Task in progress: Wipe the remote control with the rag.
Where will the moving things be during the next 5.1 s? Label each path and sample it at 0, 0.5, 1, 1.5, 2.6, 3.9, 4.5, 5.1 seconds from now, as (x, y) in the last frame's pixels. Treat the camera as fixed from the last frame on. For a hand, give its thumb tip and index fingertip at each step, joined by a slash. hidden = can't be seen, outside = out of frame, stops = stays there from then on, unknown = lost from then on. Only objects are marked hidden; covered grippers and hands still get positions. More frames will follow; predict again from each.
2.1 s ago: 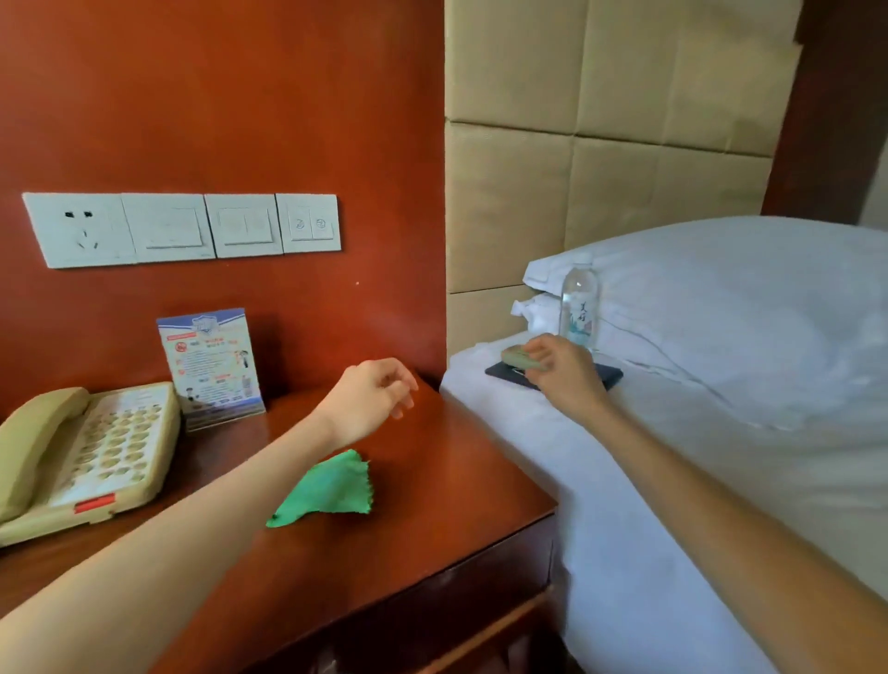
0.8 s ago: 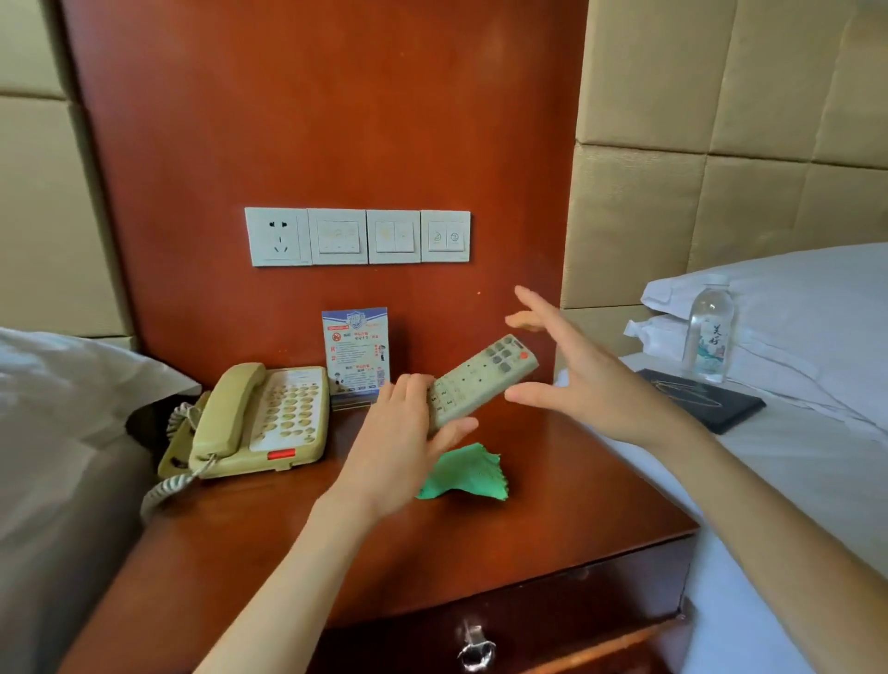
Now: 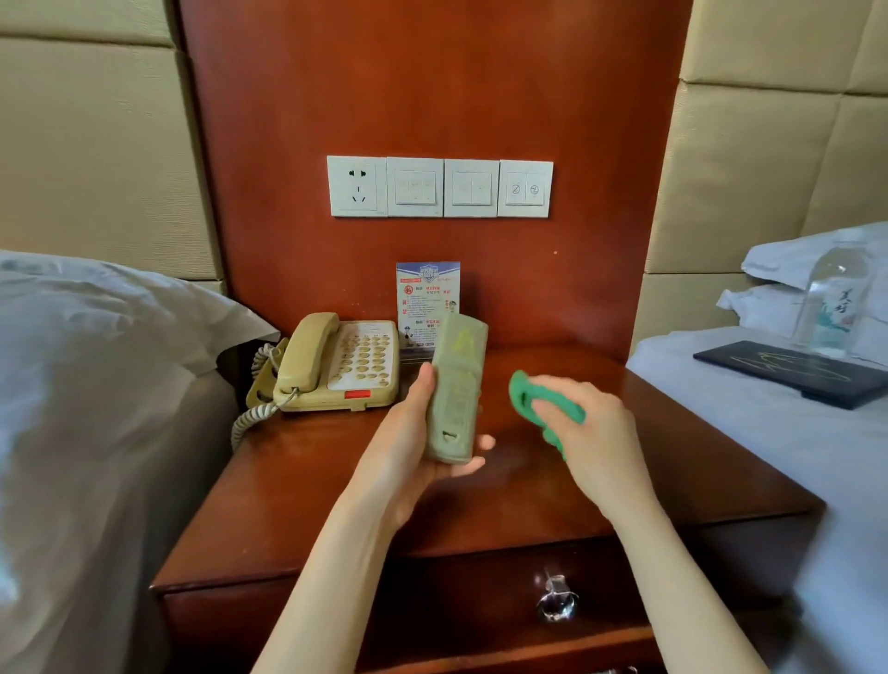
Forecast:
beige remote control: (457, 388) (495, 413) (487, 417) (458, 390) (495, 408) (497, 390) (447, 367) (487, 374)
green rag: (542, 404) (540, 351) (526, 362) (474, 435) (530, 382) (542, 366) (471, 434) (527, 376)
left hand: (433, 361)/(477, 384) (476, 381)/(518, 412) (470, 377)/(511, 408) (428, 369)/(480, 397) (472, 375)/(512, 400) (475, 370)/(517, 380) (418, 354)/(462, 353) (480, 370)/(503, 372)
right hand: (542, 395)/(530, 367) (535, 363)/(537, 323) (521, 378)/(518, 335) (466, 452)/(449, 412) (513, 401)/(510, 367) (518, 378)/(530, 334) (455, 454)/(441, 415) (507, 374)/(525, 332)

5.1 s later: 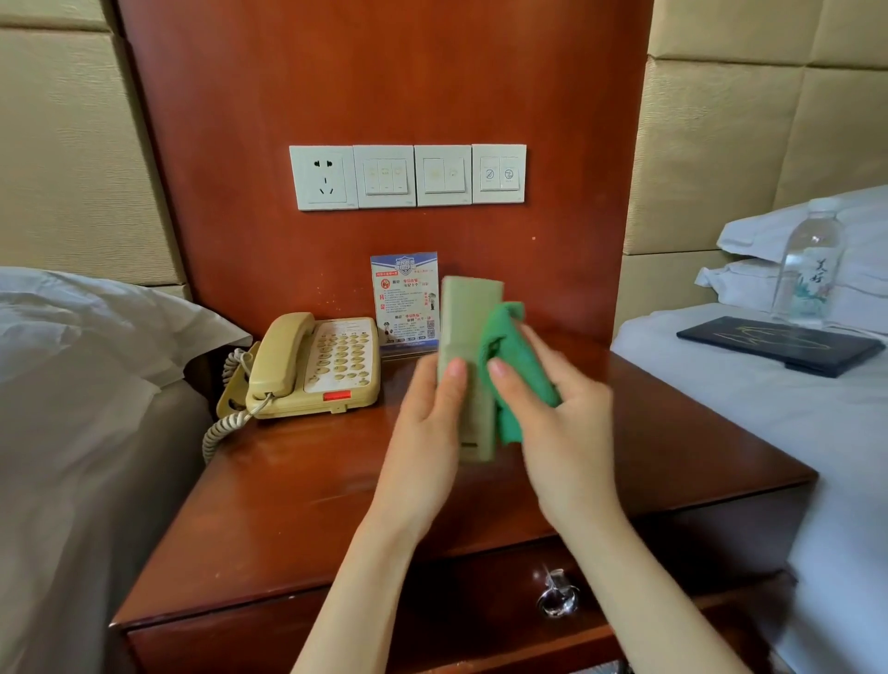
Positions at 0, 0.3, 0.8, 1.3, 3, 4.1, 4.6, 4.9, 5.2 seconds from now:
beige remote control: (470, 364) (392, 357) (482, 398) (427, 360) (478, 435) (482, 417) (406, 351) (409, 383) (417, 392)
green rag: (513, 364) (453, 428) (525, 356) (451, 415) (509, 378) (523, 406) (500, 424) (512, 418) (509, 420)
left hand: (463, 360)/(488, 362) (377, 349)/(404, 333) (508, 386)/(520, 362) (405, 350)/(459, 355) (480, 352)/(517, 361) (460, 364)/(504, 376) (408, 327)/(410, 325) (431, 355)/(402, 350) (433, 366)/(406, 356)
right hand: (492, 363)/(508, 316) (432, 413)/(422, 378) (506, 343)/(526, 299) (438, 426)/(433, 369) (510, 369)/(513, 313) (522, 391)/(516, 342) (503, 399)/(487, 363) (519, 398)/(508, 360) (520, 407)/(506, 369)

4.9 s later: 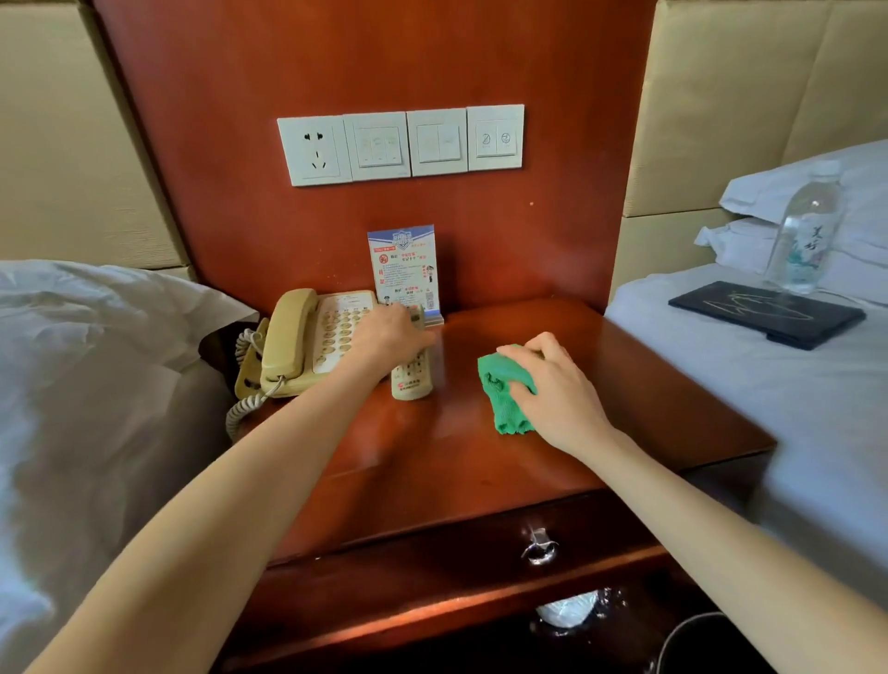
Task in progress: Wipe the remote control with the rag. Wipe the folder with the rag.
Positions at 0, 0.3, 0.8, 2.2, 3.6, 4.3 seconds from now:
green rag: (505, 393) (502, 396) (505, 398) (517, 407) stops
dark blue folder: (767, 313) (767, 313) (767, 313) (768, 308) (466, 303) (471, 337)
left hand: (430, 333)/(402, 328) (433, 341)/(406, 331) (412, 330)/(401, 324) (709, 313)/(721, 318) (406, 296)/(427, 290) (441, 371)/(443, 358)
right hand: (511, 377)/(501, 340) (512, 385)/(499, 349) (515, 380)/(504, 352) (828, 297)/(817, 285) (525, 346)/(532, 300) (523, 380)/(531, 353)

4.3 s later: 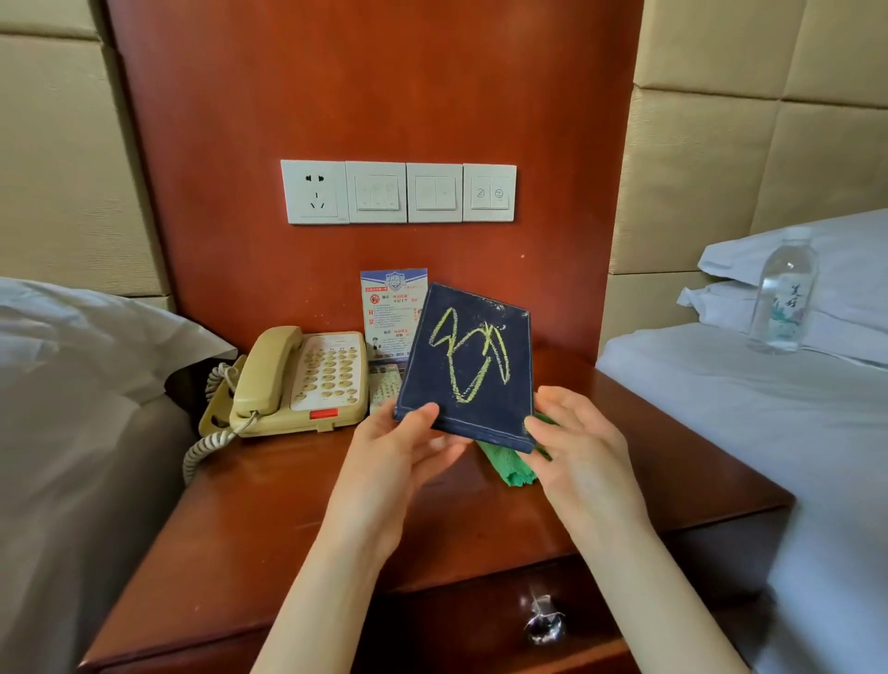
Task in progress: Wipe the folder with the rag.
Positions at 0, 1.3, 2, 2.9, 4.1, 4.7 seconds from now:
green rag: (509, 463) (465, 431) (553, 368) (583, 380) (583, 388) (537, 380)
dark blue folder: (469, 366) (451, 374) (475, 400) (490, 424) (539, 472) (527, 472)
left hand: (433, 406)/(436, 392) (386, 387)/(400, 374) (394, 382)/(409, 364) (415, 392)/(441, 381) (465, 419)/(488, 403) (474, 421)/(495, 414)
right hand: (522, 419)/(531, 389) (479, 453)/(445, 414) (568, 393)/(545, 356) (591, 389)/(580, 349) (585, 385)/(584, 346) (543, 386)/(533, 342)

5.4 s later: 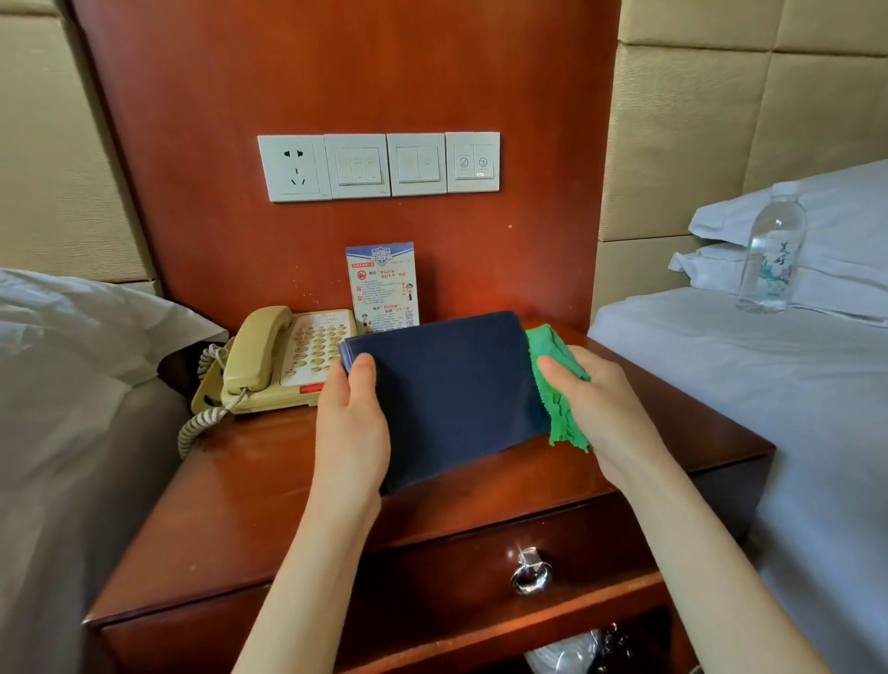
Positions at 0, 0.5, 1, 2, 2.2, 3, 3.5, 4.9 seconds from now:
green rag: (558, 385) (578, 372) (586, 355) (428, 464) (436, 443) (466, 400) (485, 416) (431, 391)
dark blue folder: (450, 397) (461, 393) (480, 407) (385, 377) (389, 373) (447, 440) (454, 430) (452, 426)
left hand: (360, 348)/(371, 329) (360, 347)/(377, 334) (374, 346)/(406, 360) (283, 360)/(358, 336) (283, 364)/(348, 339) (375, 357)/(407, 372) (386, 347)/(429, 361) (383, 351)/(434, 356)
right hand: (538, 352)/(536, 354) (558, 332)/(542, 337) (565, 327)/(549, 329) (439, 482)/(400, 444) (436, 459)/(420, 418) (471, 413)/(447, 375) (501, 431)/(465, 410) (449, 407)/(407, 373)

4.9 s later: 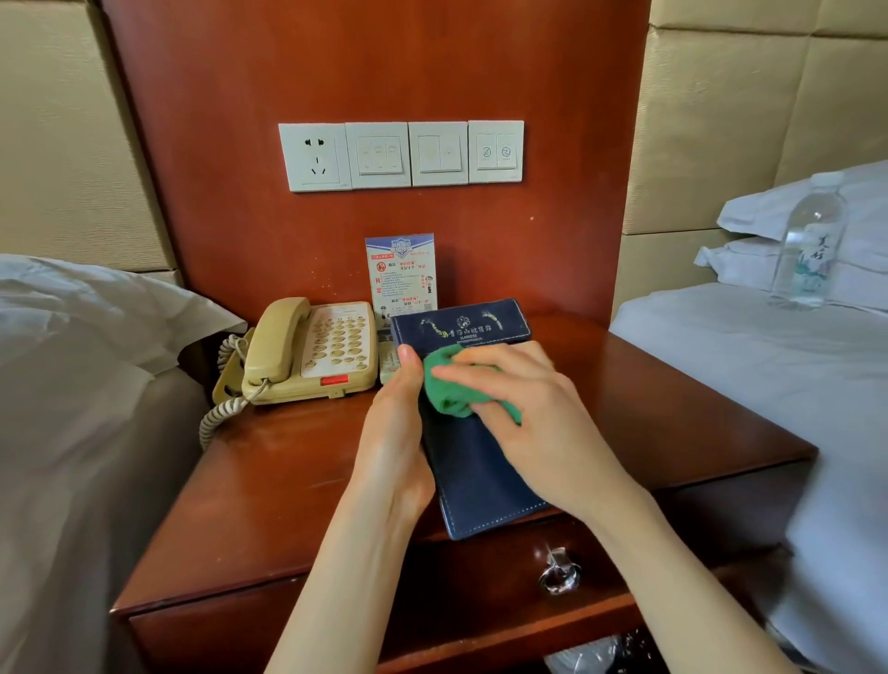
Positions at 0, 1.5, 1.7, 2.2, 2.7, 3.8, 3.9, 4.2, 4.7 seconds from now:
green rag: (459, 385) (518, 376) (490, 349) (524, 325) (550, 341) (672, 339) (702, 341) (616, 363) (651, 409)
dark blue folder: (479, 421) (502, 436) (517, 461) (519, 440) (522, 437) (554, 390) (574, 350) (499, 334) (524, 412)
left hand: (409, 343)/(461, 349) (440, 342)/(492, 356) (475, 354)/(515, 348) (461, 337)/(516, 348) (457, 334)/(509, 359) (508, 318)/(531, 335) (483, 316)/(508, 332) (448, 351)/(442, 320) (443, 345)/(461, 325)
right hand: (477, 401)/(435, 365) (534, 390)/(502, 349) (496, 356)/(483, 302) (544, 345)/(522, 298) (584, 369)/(548, 327) (650, 320)/(656, 301) (683, 323)/(692, 306) (607, 329)/(612, 307) (590, 372)/(580, 346)

